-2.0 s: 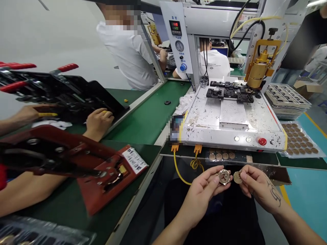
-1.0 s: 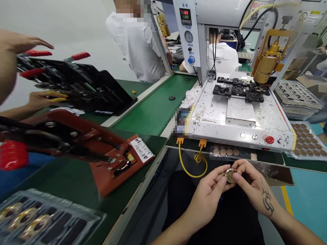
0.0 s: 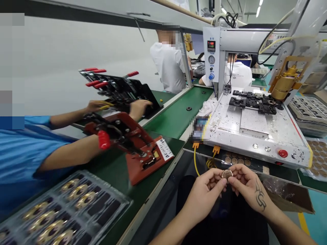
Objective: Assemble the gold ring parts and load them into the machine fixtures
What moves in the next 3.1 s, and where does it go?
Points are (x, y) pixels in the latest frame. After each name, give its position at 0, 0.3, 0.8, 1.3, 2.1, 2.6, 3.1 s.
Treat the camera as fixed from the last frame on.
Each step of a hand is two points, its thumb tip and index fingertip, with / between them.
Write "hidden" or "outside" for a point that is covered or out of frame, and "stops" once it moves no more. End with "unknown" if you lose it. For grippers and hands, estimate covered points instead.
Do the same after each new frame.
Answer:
gold ring case: (227, 175) (214, 176) (191, 156) (167, 153) (146, 161) stops
gold ring case: (150, 161) (150, 161) (150, 161) (150, 161) (90, 185) (55, 210) (80, 217)
round bronze disc: (227, 175) (212, 177) (173, 166) (149, 161) (129, 168) (95, 185) hidden
red-handled toggle press lever: (104, 140) (104, 140) (102, 149) (79, 102) (79, 102) (50, 84) (67, 147)
left hand: (229, 179)/(228, 179) (214, 178)/(215, 180) (124, 139)/(109, 161) (100, 148)/(97, 154) (83, 196)/(82, 186) outside/(21, 217) outside/(46, 227)
right hand: (228, 178)/(228, 172) (217, 185)/(208, 172) (189, 165)/(184, 154) (165, 158)/(162, 153) (147, 167)/(137, 164) (38, 71)/(56, 97) (97, 168)/(71, 161)

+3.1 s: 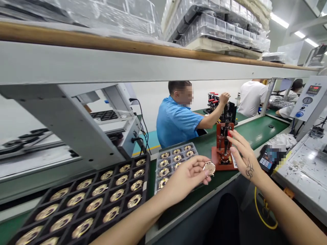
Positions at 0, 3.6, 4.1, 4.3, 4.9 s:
gold ring case: hidden (278, 192) outside outside hidden
red-handled toggle press lever: (229, 133) (241, 135) (241, 135) (241, 135) hidden
left hand: (214, 171)/(210, 163) (281, 195)/(271, 192) outside outside outside

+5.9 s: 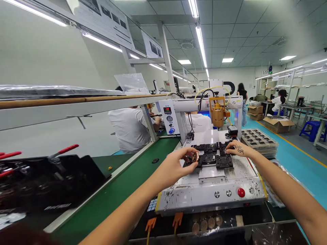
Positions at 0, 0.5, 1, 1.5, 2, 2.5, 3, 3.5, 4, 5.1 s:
gold ring case: (194, 157) (195, 211) outside outside (221, 230) outside outside outside outside outside
round bronze disc: (219, 220) (219, 220) (219, 220) (219, 220) (237, 230) (215, 241) outside outside outside outside
left hand: (197, 162)/(199, 154) (195, 221)/(198, 205) outside/(222, 244) outside/(221, 244) (222, 241)/(224, 225) (203, 243)/(209, 234) outside/(208, 241) outside outside outside
right hand: (225, 150)/(227, 150) (255, 182)/(261, 180) (225, 226)/(221, 225) (227, 241)/(221, 242) (242, 229)/(241, 227) (222, 237)/(226, 241) outside outside outside outside

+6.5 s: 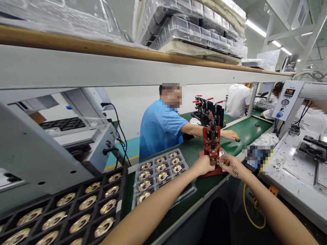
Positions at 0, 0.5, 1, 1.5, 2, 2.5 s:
gold ring case: (213, 162) (185, 163) (180, 169) (193, 187) (203, 201) outside
gold ring case: (221, 161) (212, 163) (214, 166) stops
round bronze disc: hidden (185, 162) (179, 170) (191, 189) (203, 204) hidden
round bronze disc: (221, 161) (212, 162) (210, 164) hidden hidden hidden
red-handled toggle press lever: (211, 117) (211, 117) (215, 115) (217, 142) stops
left hand: (217, 167)/(218, 162) (188, 166)/(185, 161) (183, 169)/(180, 165) (196, 191)/(194, 182) (205, 209)/(203, 192) outside
right hand: (221, 165)/(219, 161) (213, 168)/(211, 162) (219, 102)/(206, 107) (219, 160)/(214, 150) (207, 199)/(201, 200) (213, 226)/(209, 221)

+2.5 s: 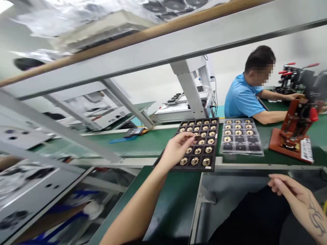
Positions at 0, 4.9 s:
left hand: (194, 138)/(194, 137) (220, 130)/(217, 127)

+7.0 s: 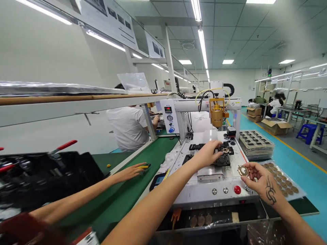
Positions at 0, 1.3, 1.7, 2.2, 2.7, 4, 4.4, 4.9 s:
gold ring case: (223, 149) (197, 156) (188, 173) (181, 224) (205, 243) (204, 236) (200, 242) outside
gold ring case: (243, 171) (225, 149) (224, 149) (217, 149) stops
round bronze disc: (208, 219) (208, 219) (208, 219) (208, 219) (208, 219) hidden (220, 235) outside
left hand: (223, 155)/(224, 147) (200, 163)/(202, 157) (190, 180)/(194, 170) (184, 237)/(186, 221) outside/(212, 238) outside/(211, 236) outside/(208, 236) outside/(201, 241)
right hand: (240, 177)/(242, 168) (224, 151)/(225, 150) (226, 146)/(227, 146) (251, 190)/(258, 189) (215, 223)/(212, 222) (226, 243)/outside (224, 232)/(224, 230) outside

